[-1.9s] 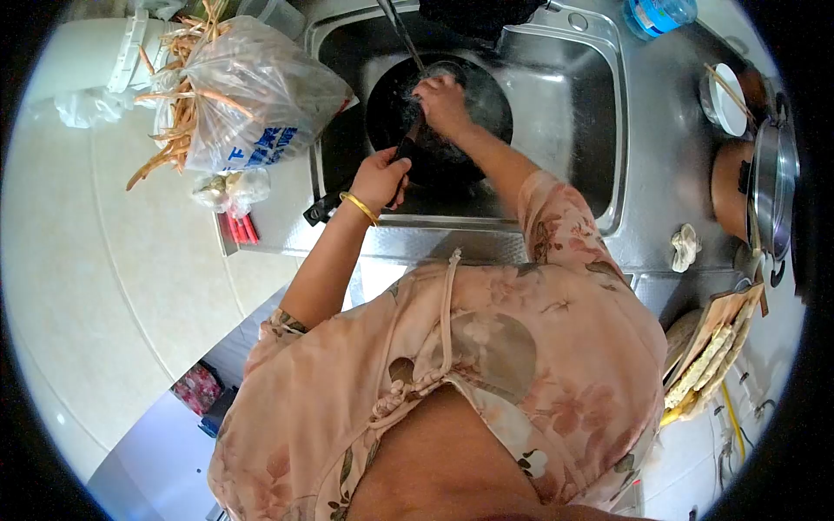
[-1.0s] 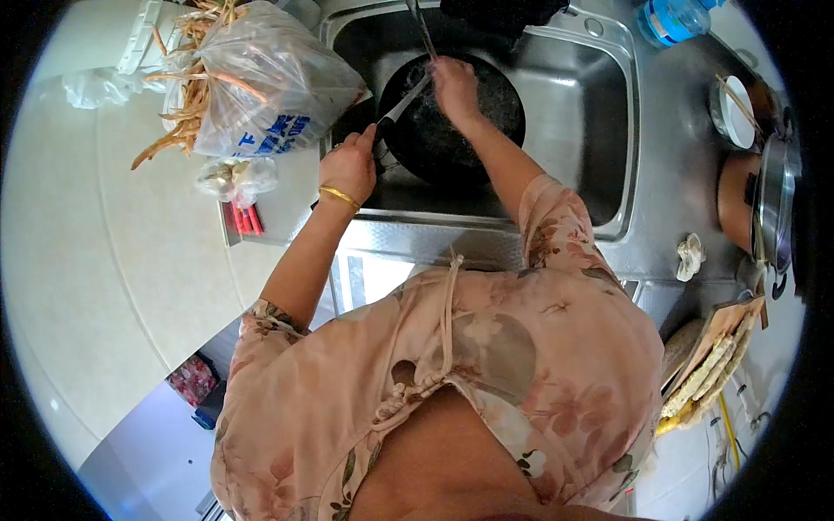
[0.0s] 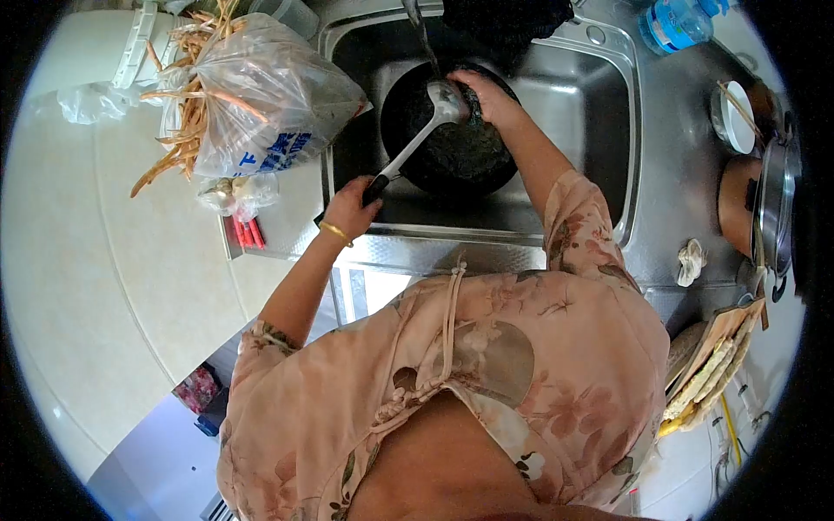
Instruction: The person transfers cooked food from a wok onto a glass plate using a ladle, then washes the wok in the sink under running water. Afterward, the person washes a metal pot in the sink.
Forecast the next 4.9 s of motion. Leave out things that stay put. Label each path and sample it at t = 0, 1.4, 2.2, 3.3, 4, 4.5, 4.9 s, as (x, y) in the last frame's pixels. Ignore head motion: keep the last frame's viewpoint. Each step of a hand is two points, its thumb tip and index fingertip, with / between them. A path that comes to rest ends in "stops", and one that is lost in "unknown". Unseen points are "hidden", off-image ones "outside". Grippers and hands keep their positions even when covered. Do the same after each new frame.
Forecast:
metal ladle with black handle: (408, 150) (412, 121) (419, 139) (421, 141) (413, 131) (416, 134) (442, 92)
steel wool scrubber: (472, 107) (436, 89) (428, 84) (435, 89) (429, 121) (431, 96) (506, 94)
left hand: (377, 194)/(373, 173) (413, 137)/(402, 156) (423, 151)/(430, 148) (426, 147)/(429, 142) (419, 127)/(419, 131) (429, 135)/(417, 117) (439, 57)/(445, 60)
right hand: (453, 70)/(449, 75) (458, 69)/(439, 65) (422, 94)/(423, 77) (443, 93)/(434, 88) (419, 116)/(416, 110) (431, 99)/(419, 91) (499, 95)/(497, 89)

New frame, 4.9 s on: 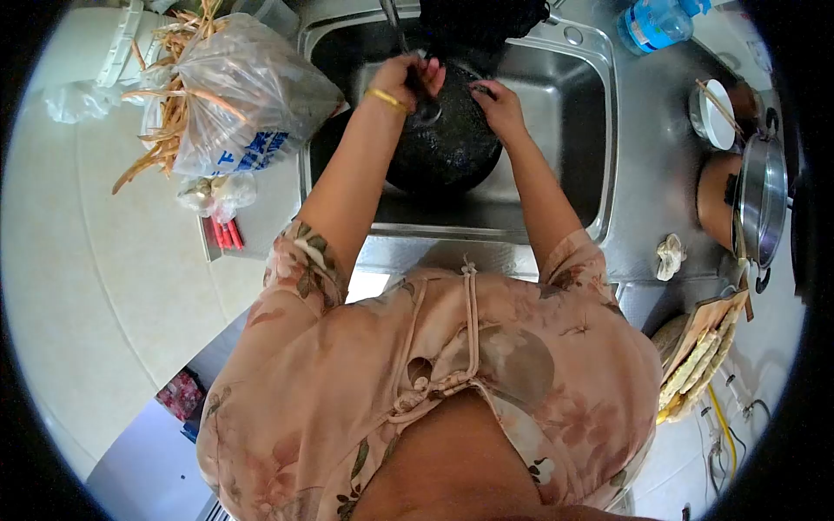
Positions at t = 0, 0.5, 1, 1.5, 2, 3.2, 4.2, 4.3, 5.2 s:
metal ladle with black handle: (418, 91) (405, 88) (374, 139) (385, 144) (395, 126) (375, 143) (415, 52) (417, 36) (421, 125)
steel wool scrubber: (482, 94) (446, 85) (387, 93) (404, 92) (420, 93) (416, 101) (500, 138) (507, 158) (523, 151)
left hand: (415, 57)/(422, 60) (411, 98)/(417, 112) (372, 149)/(369, 162) (375, 158)/(359, 163) (398, 141)/(393, 157) (373, 146)/(382, 143) (405, 53)/(419, 48) (403, 41)/(418, 35) (431, 146)/(417, 116)
right hand: (475, 94)/(473, 88) (449, 81)/(444, 72) (382, 94)/(377, 85) (384, 82)/(396, 82) (434, 60)/(424, 57) (422, 107)/(412, 109) (487, 124)/(488, 114) (499, 139)/(497, 129) (461, 181)/(465, 166)

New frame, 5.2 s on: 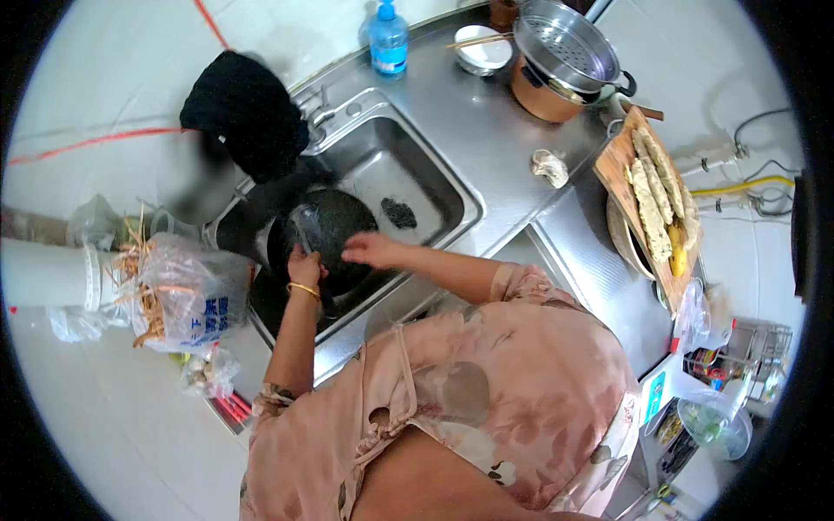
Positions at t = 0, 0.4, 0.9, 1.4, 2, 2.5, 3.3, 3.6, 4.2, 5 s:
metal ladle with black handle: (306, 245) (464, 194) (589, 62) (569, 72) stops
steel wool scrubber: (399, 214) (399, 214) (399, 214) (399, 214) (361, 215) (291, 265) (296, 249) (340, 206) (313, 203) (351, 209)
left hand: (317, 251)/(299, 241) (408, 182)/(393, 161) (303, 288)/(292, 285) (297, 339)/(277, 328) (288, 330)/(275, 324) stops
right hand: (343, 256)/(346, 248) (467, 218)/(466, 184) (608, 78)/(614, 70) (395, 194)/(391, 183) (360, 218)/(352, 215) (288, 269)/(280, 264) (296, 253)/(286, 252) (343, 217)/(332, 217) (312, 216)/(307, 213) (352, 224)/(337, 217)

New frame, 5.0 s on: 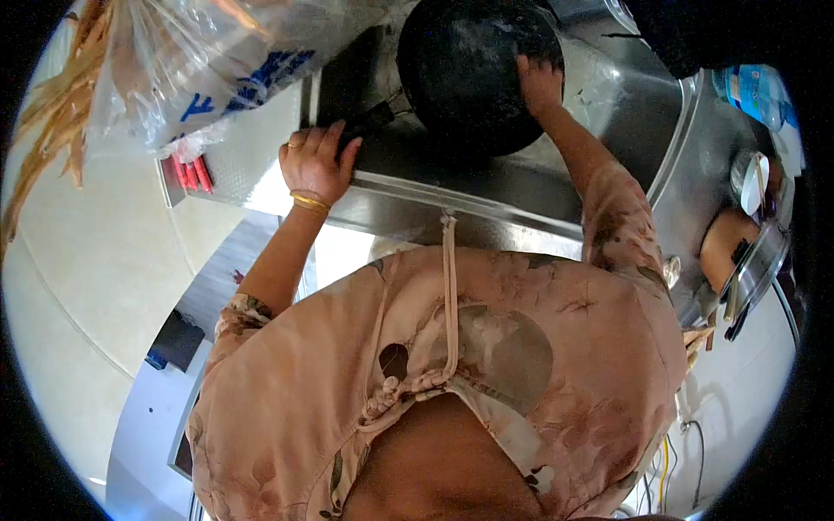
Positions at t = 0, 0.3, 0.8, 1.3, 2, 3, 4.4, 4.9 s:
black wok: (480, 73) (487, 81) (491, 83) (488, 81) (488, 80) (491, 72) (509, 92) (592, 135)
steel wool scrubber: (537, 65) (437, 114) (428, 66) (533, 112) (530, 90) (540, 40) (501, 66) (493, 100)
left hand: (355, 141)/(341, 125) (358, 142)/(345, 125) (360, 143)/(344, 124) (360, 143)/(344, 126) (360, 141)/(343, 124) (358, 141)/(342, 126) (379, 159)/(355, 132) (502, 186)/(512, 196)
right hand: (527, 81)/(521, 57) (431, 124)/(433, 109) (417, 75)/(421, 62) (527, 131)/(520, 115) (524, 105)/(519, 86) (538, 57)/(534, 49) (498, 80)/(495, 60) (493, 119)/(493, 101)

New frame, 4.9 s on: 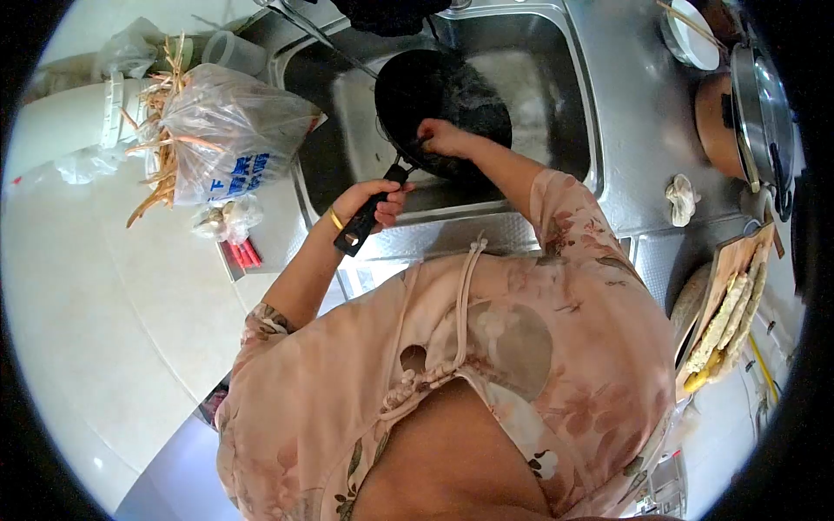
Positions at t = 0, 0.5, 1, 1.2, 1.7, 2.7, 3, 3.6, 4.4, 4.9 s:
black wok: (443, 113) (376, 114) (416, 103) (410, 110) (407, 112) (409, 114) stops
steel wool scrubber: (425, 137) (491, 115) (453, 86) (455, 129) (450, 125) (410, 74) (411, 157) (370, 125) hidden hidden
left hand: (391, 182)/(409, 187) (365, 206)/(360, 220) (374, 182)/(388, 181) (375, 198)/(375, 201) (374, 206)/(369, 207) (375, 203)/(368, 202) stops
right hand: (422, 150)/(419, 137) (494, 99)/(483, 102) (453, 99)/(450, 81) (453, 146)/(444, 131) (449, 132)/(444, 127) (410, 81)/(399, 71) (419, 165)/(402, 153) (376, 139)/(365, 129) outside (475, 2)/(483, 3)

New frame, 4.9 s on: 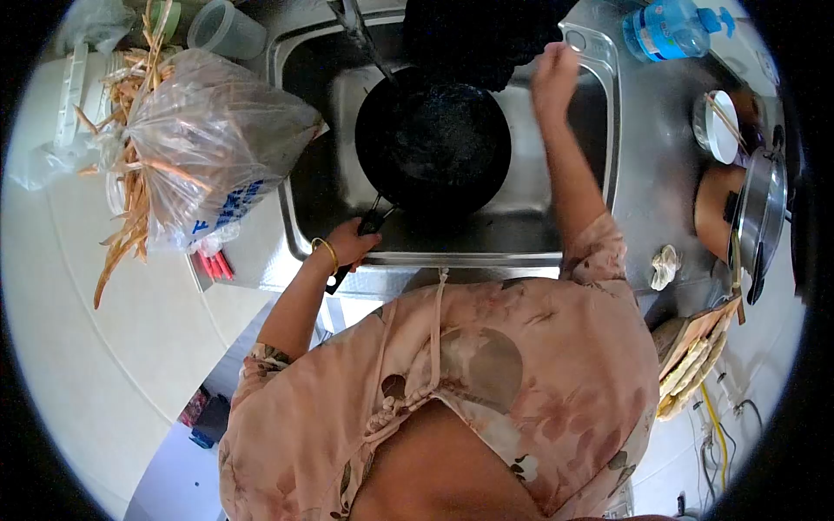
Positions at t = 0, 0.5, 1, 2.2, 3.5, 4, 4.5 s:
black wok: (433, 143) (432, 137) (435, 140) (456, 151) (458, 157) (461, 150) (431, 147)
steel wool scrubber: hidden (381, 159) (437, 183) (508, 168) (493, 150) (491, 120) (543, 149)
left hand: (381, 238)/(369, 237) (379, 237)/(368, 235) (382, 238)/(370, 238) (387, 240)/(374, 234) (407, 243)/(400, 245) (409, 234)/(415, 237) (380, 259)/(365, 246)
right hand: (541, 45)/(545, 45) (385, 177)/(376, 155) (439, 197)/(424, 182) (505, 180)/(498, 168) (487, 170)/(481, 146) (488, 131)/(482, 118) (548, 150)/(551, 137)

